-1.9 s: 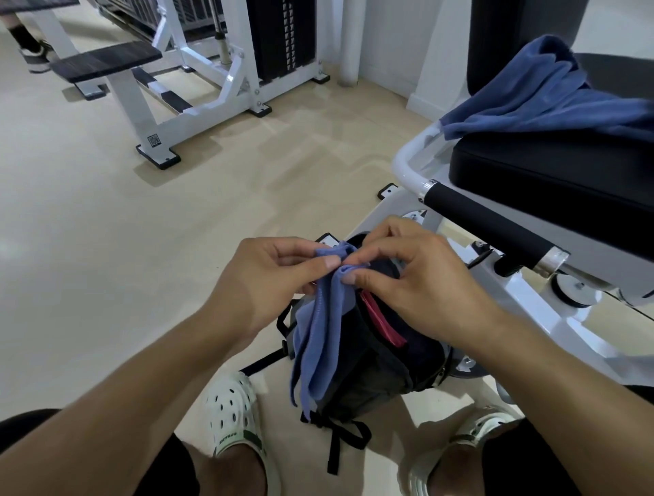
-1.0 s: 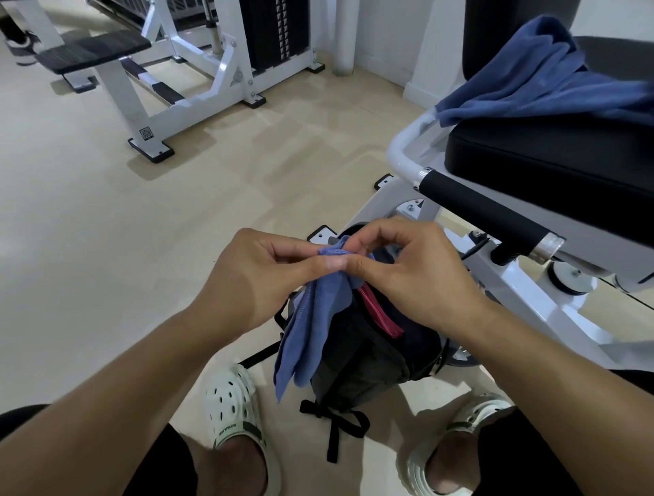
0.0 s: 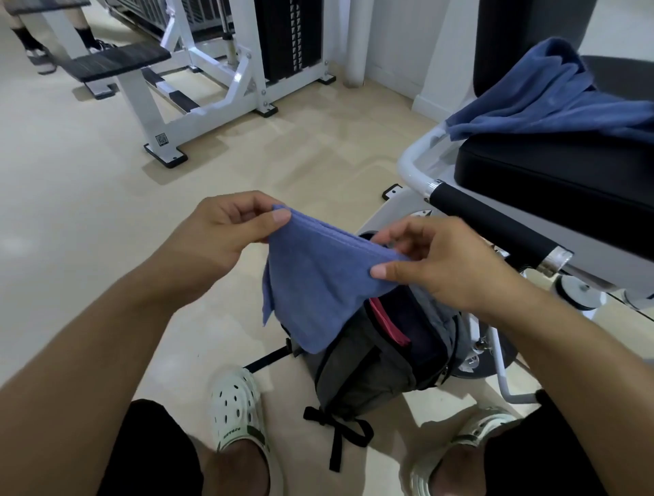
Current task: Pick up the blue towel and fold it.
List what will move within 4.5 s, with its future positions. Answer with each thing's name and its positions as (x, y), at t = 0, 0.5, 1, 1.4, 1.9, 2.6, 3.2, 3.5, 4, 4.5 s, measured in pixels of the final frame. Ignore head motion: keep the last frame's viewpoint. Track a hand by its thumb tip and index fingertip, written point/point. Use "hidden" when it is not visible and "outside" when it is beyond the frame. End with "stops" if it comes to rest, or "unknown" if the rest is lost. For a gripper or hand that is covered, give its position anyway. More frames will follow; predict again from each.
blue towel: (322, 276) (338, 302) (327, 325) (376, 305) (356, 309) (342, 277) (349, 303) (350, 283) (360, 311) (344, 299)
left hand: (285, 214)/(293, 226) (307, 215)/(321, 229) (319, 211)/(327, 241) (373, 305)/(361, 294) (293, 341)/(284, 319) (272, 252)/(266, 242) (347, 253)/(340, 241) (346, 245)/(340, 235) (368, 293)/(350, 232) (330, 222)/(330, 250)
right hand: (372, 270)/(379, 256) (345, 277)/(389, 280) (341, 280)/(372, 279) (375, 229)/(377, 247) (410, 242)/(414, 247) (410, 222)/(412, 226) (354, 249)/(357, 241) (322, 285)/(346, 240) (364, 289)/(340, 246) (378, 308)/(377, 279)

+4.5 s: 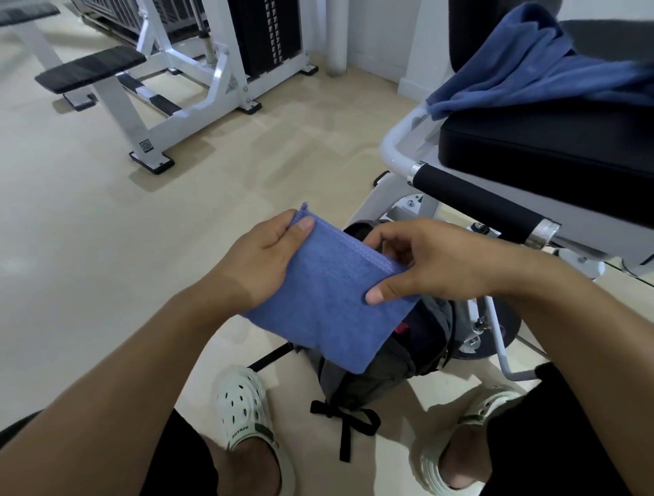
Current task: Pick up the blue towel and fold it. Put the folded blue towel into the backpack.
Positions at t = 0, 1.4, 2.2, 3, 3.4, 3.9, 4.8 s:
blue towel: (332, 291) (317, 267) (342, 274) (349, 315) (347, 302) (359, 308) (386, 273)
gray backpack: (390, 356) (390, 356) (390, 356) (390, 356) (390, 356) (390, 356) (375, 330)
left hand: (311, 214)/(315, 243) (300, 276)/(310, 262) (316, 219)/(340, 248) (327, 296)/(319, 273) (313, 285)/(313, 254) (355, 278)/(342, 263) (343, 300)/(344, 263)
right hand: (366, 298)/(364, 268) (353, 296)/(331, 284) (366, 255)/(344, 247) (363, 349)/(349, 312) (378, 325)/(360, 302) (383, 301)/(352, 284) (412, 275)/(414, 267)

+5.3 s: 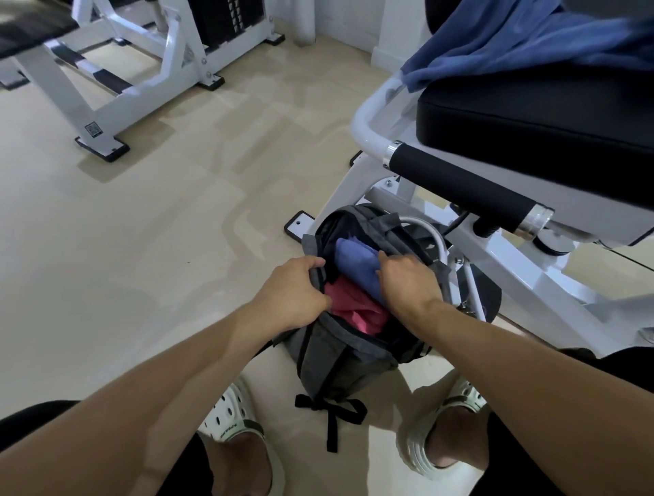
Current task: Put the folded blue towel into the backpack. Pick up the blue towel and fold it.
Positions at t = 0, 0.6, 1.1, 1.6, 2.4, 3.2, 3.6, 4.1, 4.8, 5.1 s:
blue towel: (359, 266) (342, 289) (350, 322) stops
blue towel with dark logo: (516, 41) (516, 41) (516, 41) (516, 41) (607, 32) (426, 103) (265, 246) (239, 247) (244, 293) (271, 298)
left hand: (326, 302)/(323, 257) (337, 296)/(321, 249) (340, 267)/(326, 225) (345, 188)/(347, 163) (421, 136)/(410, 95) (326, 160)/(329, 182) (284, 176)/(254, 222) (266, 192)/(210, 228) (298, 203)/(284, 239) (320, 244)/(277, 254)
right hand: (388, 272)/(385, 257) (366, 310)/(370, 304) (356, 261)/(359, 259) (364, 197)/(372, 165) (479, 75)/(492, 59) (346, 194)/(353, 177) (259, 275)/(258, 273) (311, 196)/(327, 209) (302, 215)/(297, 222) (293, 208)/(305, 217)

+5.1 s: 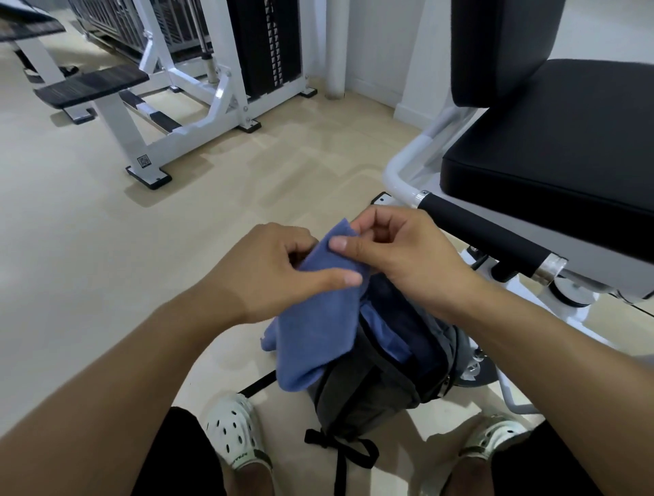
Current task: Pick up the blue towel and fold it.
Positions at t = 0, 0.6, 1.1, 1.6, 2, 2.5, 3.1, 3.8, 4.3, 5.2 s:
blue towel with dark logo: (317, 317) (308, 303) (308, 286) (324, 302) (263, 248) (294, 266) (304, 277) (342, 322) (334, 285) (346, 316)
left hand: (361, 274)/(317, 281) (335, 206)/(300, 248) (259, 179)/(249, 219) (325, 213)/(321, 220) (238, 140)/(239, 161) (264, 160)/(261, 186) (232, 163)/(229, 204) (338, 248)/(342, 256) (284, 194)/(271, 227) (352, 242)/(369, 251)
right hand: (336, 242)/(345, 250) (332, 304)/(327, 282) (334, 278)/(346, 268) (323, 273)/(326, 266) (315, 290)/(321, 272) (304, 300)/(330, 288) (329, 282)/(358, 301) (354, 285)/(357, 269) (364, 247)/(384, 278) (372, 255)/(376, 270)

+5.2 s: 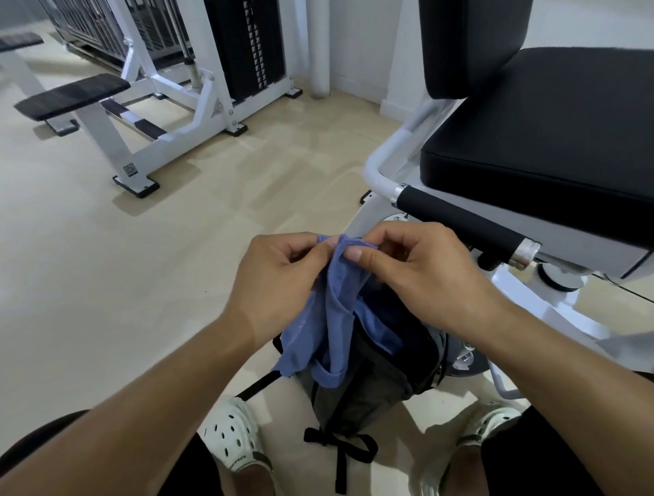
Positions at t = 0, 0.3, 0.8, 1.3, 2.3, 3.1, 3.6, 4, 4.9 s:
blue towel with dark logo: (327, 312) (333, 314) (335, 317) (335, 320) (266, 289) (262, 291) (380, 253) (442, 257) (424, 264)
left hand: (331, 238)/(348, 246) (327, 237)/(348, 257) (323, 245)/(350, 266) (340, 243)/(358, 259) (179, 163)/(193, 203) (187, 190)/(195, 212) (221, 163)/(250, 191) (324, 168)/(334, 185) (420, 197)/(414, 198)
right hand: (350, 250)/(356, 265) (346, 251)/(353, 260) (346, 250)/(352, 255) (345, 252)/(356, 250) (344, 301)/(376, 301) (359, 319)/(368, 289) (528, 156)/(555, 161) (569, 161)/(572, 165) (436, 195)/(442, 196)

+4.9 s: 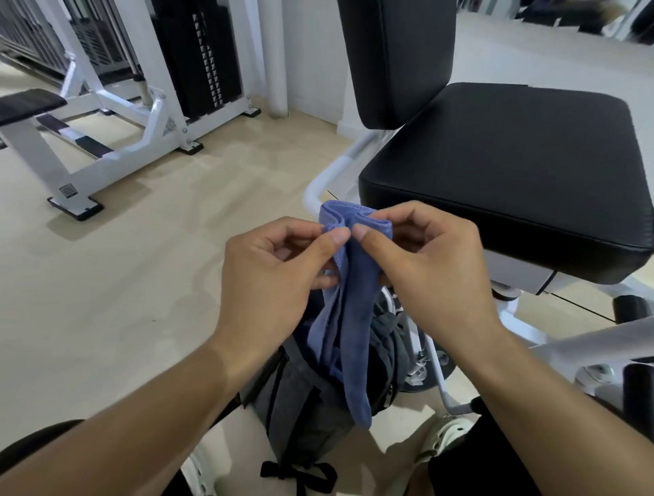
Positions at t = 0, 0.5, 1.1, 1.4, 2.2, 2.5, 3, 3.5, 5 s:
blue towel with dark logo: (349, 297) (327, 311) (325, 310) (318, 318) (325, 297) (315, 293) (323, 305) (299, 306) (247, 289)
left hand: (342, 231)/(337, 232) (324, 249)/(317, 253) (323, 258)/(325, 250) (318, 271)/(322, 254) (306, 299)/(289, 261) (276, 258)/(215, 264) (316, 309)/(301, 255) (293, 279)/(282, 280) (239, 221)/(237, 229)
right hand: (358, 229)/(363, 229) (330, 243)/(328, 242) (338, 241)/(321, 238) (304, 267)/(309, 236) (346, 235)/(330, 221) (354, 228)/(338, 214) (331, 245)/(334, 236) (333, 239)/(330, 229) (276, 299)/(287, 308)

